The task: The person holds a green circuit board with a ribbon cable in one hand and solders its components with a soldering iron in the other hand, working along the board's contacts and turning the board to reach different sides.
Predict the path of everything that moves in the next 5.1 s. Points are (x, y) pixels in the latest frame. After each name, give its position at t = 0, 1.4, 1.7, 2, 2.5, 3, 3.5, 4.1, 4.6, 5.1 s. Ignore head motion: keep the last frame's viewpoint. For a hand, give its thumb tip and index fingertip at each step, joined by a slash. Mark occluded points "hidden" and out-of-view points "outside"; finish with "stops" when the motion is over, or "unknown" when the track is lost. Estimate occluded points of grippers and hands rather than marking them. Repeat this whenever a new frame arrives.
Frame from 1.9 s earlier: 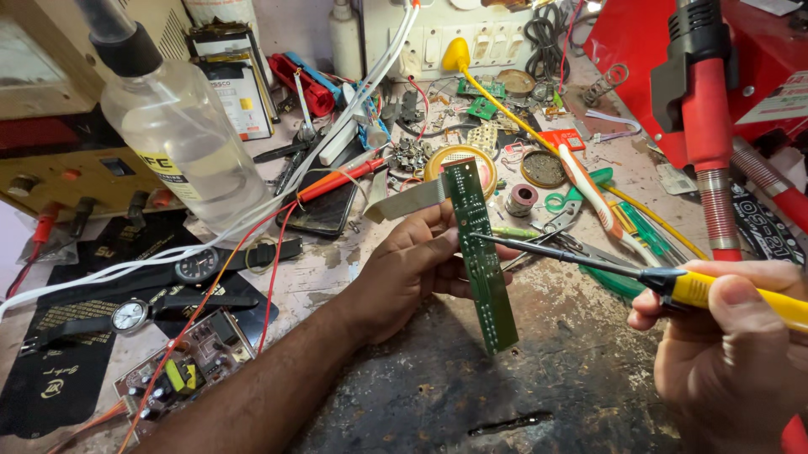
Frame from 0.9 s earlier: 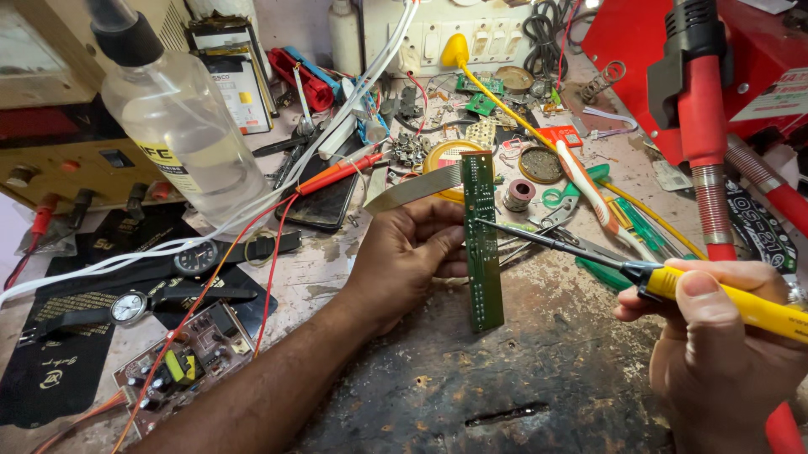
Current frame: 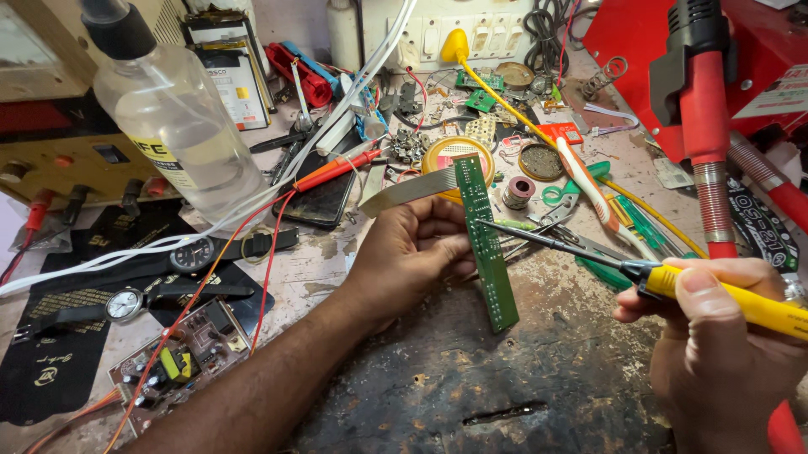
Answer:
green circuit board with ribbon cable: (485, 243) (487, 236) (477, 239) (479, 238) (482, 242) (480, 247) (479, 256) (473, 261) stops
yellow-handled soldering iron: (656, 277) (626, 263) (613, 268) (614, 266) (614, 272) (607, 302) (620, 277) (588, 224) (626, 217) (615, 218)
left hand: (465, 239)/(470, 225) (478, 245)/(480, 226) (470, 247)/(471, 228) (470, 246)/(472, 228) (473, 250)/(474, 231) (471, 256)/(471, 235) (470, 263)/(471, 240) (462, 268)/(465, 249) (467, 271)/(469, 255) (467, 271)/(471, 257)
right hand: (702, 273)/(684, 287) (667, 253)/(651, 256) (655, 260)/(634, 257) (655, 259)/(636, 258) (656, 266)/(638, 266) (640, 308)/(639, 297) (663, 281)/(648, 278) (619, 201)/(616, 210) (671, 199)/(651, 215) (660, 201)/(644, 215)

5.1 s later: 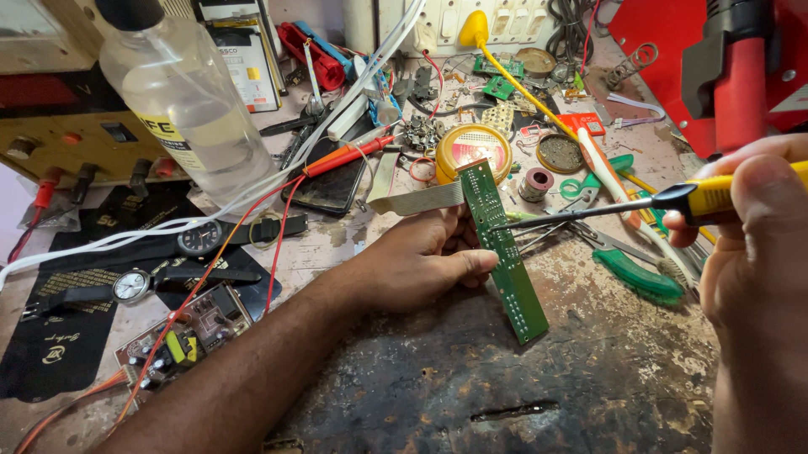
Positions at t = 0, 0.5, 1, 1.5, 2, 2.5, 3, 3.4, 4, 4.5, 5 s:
green circuit board with ribbon cable: (502, 251) (487, 258) (492, 252) (495, 239) (512, 245) (515, 252) (514, 249) (515, 254) (511, 254) (524, 248) (519, 218)
yellow-handled soldering iron: (691, 198) (657, 211) (669, 208) (663, 191) (685, 199) (686, 204) (681, 205) (679, 207) (668, 208) (697, 203) (693, 198)
left hand: (491, 261)/(495, 244) (477, 268)/(488, 244) (483, 268)/(488, 232) (472, 239)/(488, 217) (489, 251)/(495, 233) (491, 246)/(504, 229) (488, 247)/(494, 233) (485, 243)/(493, 235) (490, 247)/(482, 240) (502, 245)/(500, 236) (511, 238)/(503, 206)
right hand: (766, 174)/(731, 195) (708, 194)/(694, 208) (730, 192)/(716, 204) (719, 170)/(701, 189) (745, 179)/(722, 194) (740, 176)/(730, 185) (735, 178)/(727, 186) (729, 179)/(719, 195) (713, 179)/(705, 199) (751, 174)/(732, 191) (739, 168)/(723, 192)

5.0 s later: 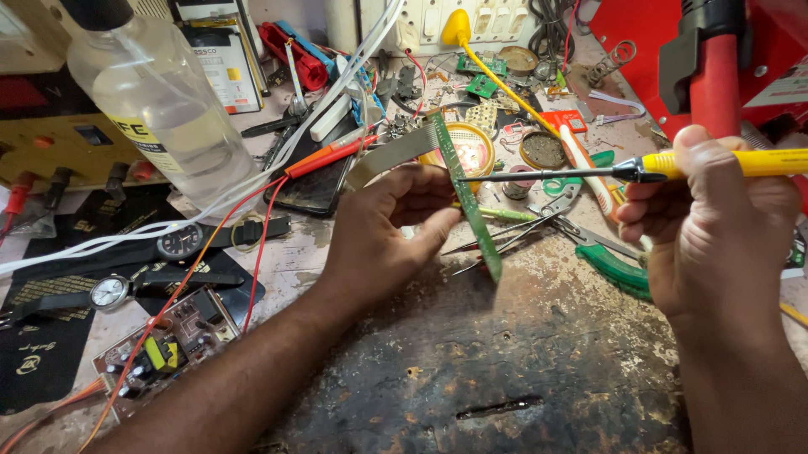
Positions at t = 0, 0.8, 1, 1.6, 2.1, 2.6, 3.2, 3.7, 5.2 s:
green circuit board with ribbon cable: (466, 197) (402, 243) (402, 255) (383, 268) (391, 269) (389, 268) (382, 278) (401, 295) (431, 360)
yellow-handled soldering iron: (644, 168) (568, 230) (563, 247) (541, 273) (553, 285) (545, 282) (641, 305) hidden outside
left hand: (457, 218)/(450, 185) (408, 256)/(399, 227) (406, 267)/(397, 241) (385, 283)/(377, 251) (394, 285)/(386, 244) (393, 284)/(387, 244) (375, 284)/(388, 251) (388, 298)/(405, 272) (409, 374)/(421, 341)
right hand: (689, 131)/(674, 160) (618, 208)/(617, 236) (611, 228)/(610, 253) (587, 261)/(596, 270) (600, 271)/(611, 277) (590, 269)/(601, 273) (725, 339)/(664, 326) outside/(694, 453) outside

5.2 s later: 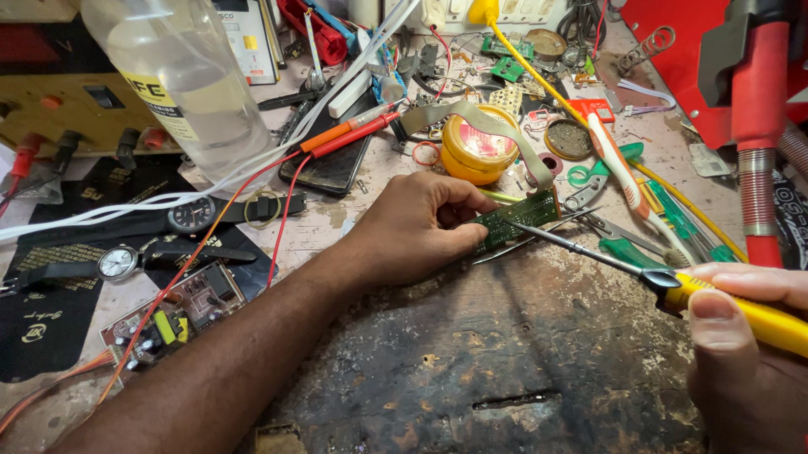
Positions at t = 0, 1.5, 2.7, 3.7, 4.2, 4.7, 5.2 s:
green circuit board with ribbon cable: (499, 227) (498, 230) (500, 236) (501, 243) stops
yellow-handled soldering iron: (672, 288) (677, 288) (660, 305) (661, 304) (664, 305) (663, 304) (670, 306)
left hand: (481, 235)/(487, 215) (476, 237)/(484, 215) (478, 245)/(486, 224) (481, 252)/(486, 233) (482, 251)/(487, 232) (482, 254)/(486, 233) (481, 251)/(492, 229)
right hand: (706, 301)/(723, 302) (716, 288)/(706, 294) (689, 309)/(694, 307) (689, 314)/(701, 309) (692, 320)/(706, 314) (689, 309)/(694, 298) (701, 312)/(702, 299)

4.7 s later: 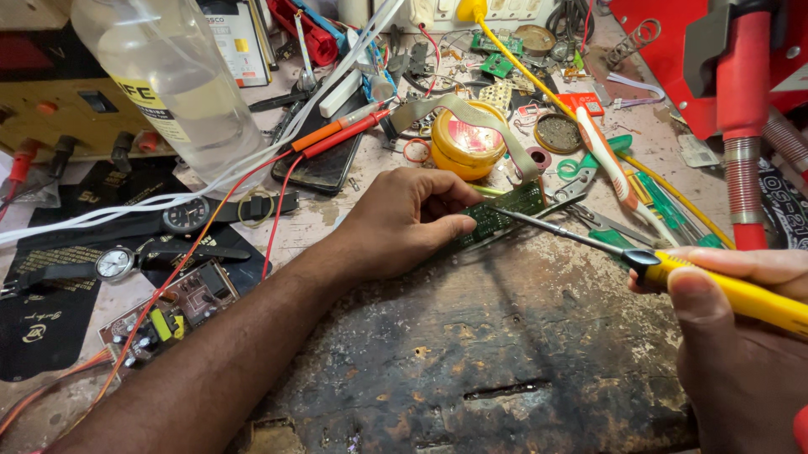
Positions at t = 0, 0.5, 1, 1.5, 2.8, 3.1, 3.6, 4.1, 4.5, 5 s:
green circuit board with ribbon cable: (489, 218) (487, 217) (489, 222) (487, 231) (486, 235) (485, 236) (488, 234) (488, 238) (492, 240) (496, 244)
yellow-handled soldering iron: (654, 266) (661, 266) (662, 271) (663, 269) (674, 270) (666, 272) (676, 277) (677, 271) (684, 263) (696, 277)
left hand: (469, 228)/(474, 207) (469, 224)/(479, 203) (470, 229)/(477, 208) (470, 239)/(479, 219) (474, 248)/(473, 202) (474, 250)/(468, 200) (478, 248)/(469, 194) (476, 249)/(465, 200) (478, 251)/(469, 201) (483, 252)/(471, 203)
right hand: (680, 266)/(684, 259) (693, 268)/(693, 259) (692, 268)/(692, 267) (698, 265)/(699, 255) (710, 270)/(721, 256) (698, 279)/(721, 264) (720, 274)/(720, 270) (726, 271)/(729, 259) (739, 262)/(725, 262) (756, 273)/(744, 270)

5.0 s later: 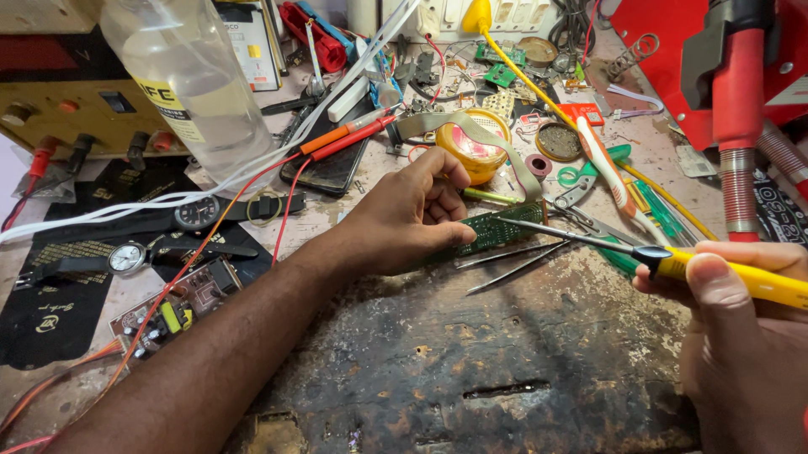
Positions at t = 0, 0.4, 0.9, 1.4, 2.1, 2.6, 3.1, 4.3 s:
yellow-handled soldering iron: (664, 261) (656, 259) (658, 260) (688, 264) (655, 272) (662, 274) (659, 276) (674, 279)
left hand: (471, 239)/(461, 193) (470, 240)/(461, 192) (473, 239)/(462, 192) (473, 243)/(463, 196) (473, 247)/(480, 214) (472, 249)/(477, 216) (474, 250)/(479, 217) (476, 230)/(485, 211)
right hand: (714, 254)/(709, 255) (705, 253)/(703, 255) (702, 257)/(704, 252) (746, 257)/(733, 257) (698, 272)/(706, 268) (706, 273)/(714, 269) (703, 275)/(710, 273) (724, 279)/(721, 282)

